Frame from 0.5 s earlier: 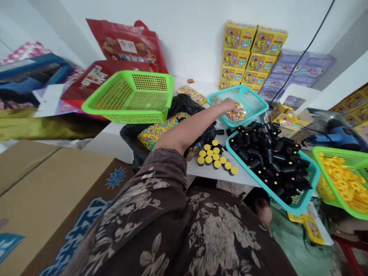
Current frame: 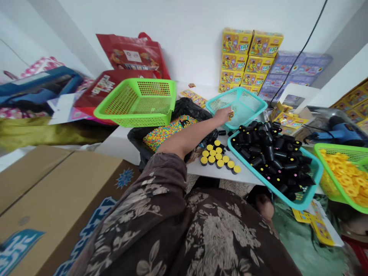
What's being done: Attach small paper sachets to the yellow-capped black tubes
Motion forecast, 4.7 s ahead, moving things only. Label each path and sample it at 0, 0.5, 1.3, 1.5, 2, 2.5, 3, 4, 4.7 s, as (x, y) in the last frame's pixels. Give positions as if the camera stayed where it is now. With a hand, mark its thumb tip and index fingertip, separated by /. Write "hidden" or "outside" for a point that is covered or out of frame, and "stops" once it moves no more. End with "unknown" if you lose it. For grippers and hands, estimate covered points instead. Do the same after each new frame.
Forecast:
stack of colorful paper sachets: (231, 114) (235, 107) (187, 163) (195, 167) (206, 167) (204, 169) stops
left hand: (230, 118)/(230, 116) (229, 105)/(229, 104) (185, 160)/(182, 163) (195, 165)/(190, 168) (206, 168)/(203, 165) (202, 167)/(199, 165) (195, 158)/(196, 154) (202, 166)/(204, 169) (215, 171)/(212, 175)
right hand: (258, 196)/(256, 199) (258, 195)/(258, 200) (196, 176)/(194, 167) (201, 172)/(199, 164) (210, 176)/(207, 172) (208, 179)/(204, 172) (214, 177)/(213, 178) (212, 169)/(214, 166) (219, 171)/(223, 168)

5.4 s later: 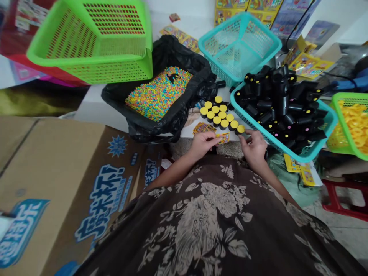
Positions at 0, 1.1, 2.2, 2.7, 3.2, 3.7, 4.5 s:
yellow-capped black tube: (240, 130) (230, 137) (226, 138) (227, 140) (228, 142) (225, 147) (227, 143)
small colorful paper sachet: (223, 139) (220, 144) (220, 147) (222, 147) (223, 146) (220, 150) (223, 146)
left hand: (225, 139)/(216, 146) (224, 147)/(216, 147) (225, 147)/(221, 144) (226, 141)/(222, 142) (228, 140)/(225, 142) (229, 138)/(223, 141) (225, 132)/(225, 139)
right hand: (241, 135)/(243, 132) (230, 136)/(232, 132) (224, 136)/(227, 134) (224, 139)/(230, 137) (228, 142)/(229, 139) (222, 149)/(225, 147) (228, 145)/(233, 140)

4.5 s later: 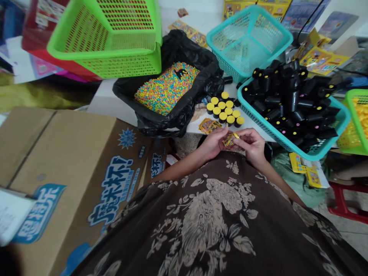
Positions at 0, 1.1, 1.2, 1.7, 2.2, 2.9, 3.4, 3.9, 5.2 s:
yellow-capped black tube: (233, 139) (234, 141) (235, 140) (237, 136) (238, 136) (236, 137) (239, 134) (237, 136) hidden
small colorful paper sachet: (228, 141) (230, 144) (230, 143) (231, 139) (234, 134) (234, 134) (238, 131) (237, 133) hidden
left hand: (231, 127)/(231, 135) (237, 133)/(229, 137) (238, 131)/(230, 135) (237, 130)/(233, 131) (236, 127)/(234, 129) (238, 124)/(235, 130) (238, 124)/(236, 129) (239, 127)/(237, 133) (248, 72)/(250, 69)
right hand: (234, 140)/(239, 136) (236, 143)/(234, 136) (236, 143)/(235, 136) (233, 141)/(237, 133) (235, 141)/(238, 129) (236, 142)/(237, 131) (238, 140)/(239, 127) (237, 140)/(235, 131) (239, 144)/(238, 145)

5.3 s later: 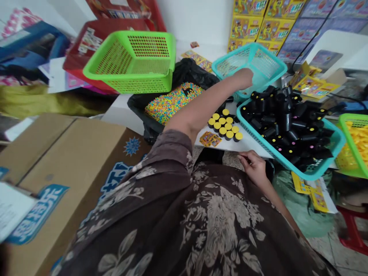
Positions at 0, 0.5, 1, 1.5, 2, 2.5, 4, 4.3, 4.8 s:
yellow-capped black tube: hidden (240, 137) (245, 144) (232, 148) (234, 148) (240, 148) (237, 149) stops
small colorful paper sachet: hidden hidden hidden (214, 136) (225, 150) (227, 150) (229, 158) stops
left hand: (249, 86)/(249, 86) (208, 140)/(205, 139) (207, 137)/(204, 138) (217, 137)/(214, 136) (229, 147)/(227, 141) (231, 145)/(226, 148) (235, 157)/(227, 154) (236, 156)/(231, 152) (236, 153)/(232, 151)
right hand: (239, 156)/(238, 156) (236, 140)/(240, 133) (237, 144)/(245, 138) (225, 150)/(231, 146) (229, 150)/(234, 147) (235, 150)/(241, 147) (234, 148)/(237, 146) stops

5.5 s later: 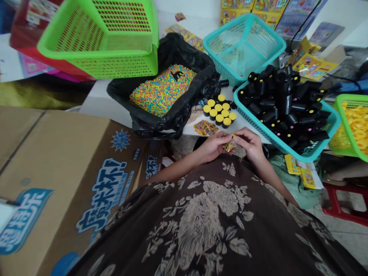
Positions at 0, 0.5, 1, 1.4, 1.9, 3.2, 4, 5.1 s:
yellow-capped black tube: (231, 142) (231, 138) (235, 137) (234, 135) (232, 133) (232, 134) (233, 137) hidden
small colorful paper sachet: (228, 146) (226, 142) (228, 137) (230, 131) (232, 130) (232, 130) (233, 134) hidden
left hand: (234, 137)/(229, 140) (233, 133)/(227, 136) (234, 133)/(230, 131) (234, 131)/(232, 129) (232, 126)/(232, 131) (233, 126)/(233, 132) (237, 131)/(234, 137) unknown
right hand: (232, 138)/(232, 138) (229, 142)/(226, 135) (231, 141)/(232, 129) (230, 141)/(233, 128) (234, 140)/(232, 129) (234, 138)/(232, 130) (236, 139)/(233, 138) (237, 145)/(235, 145)

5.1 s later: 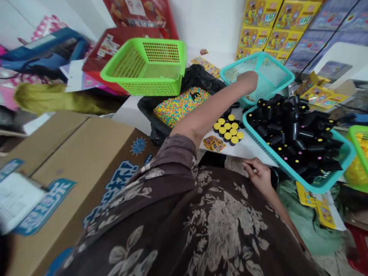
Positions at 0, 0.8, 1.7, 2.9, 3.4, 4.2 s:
yellow-capped black tube: (234, 140) (234, 140) (239, 148) (233, 153) (232, 153) (235, 156)
small colorful paper sachet: hidden hidden hidden (222, 146) (225, 151) (233, 146)
right hand: (243, 163)/(241, 164) (232, 144)/(237, 140) (235, 147)/(240, 143) (229, 152)/(234, 151) (231, 152)/(235, 150) (233, 159)/(238, 154)

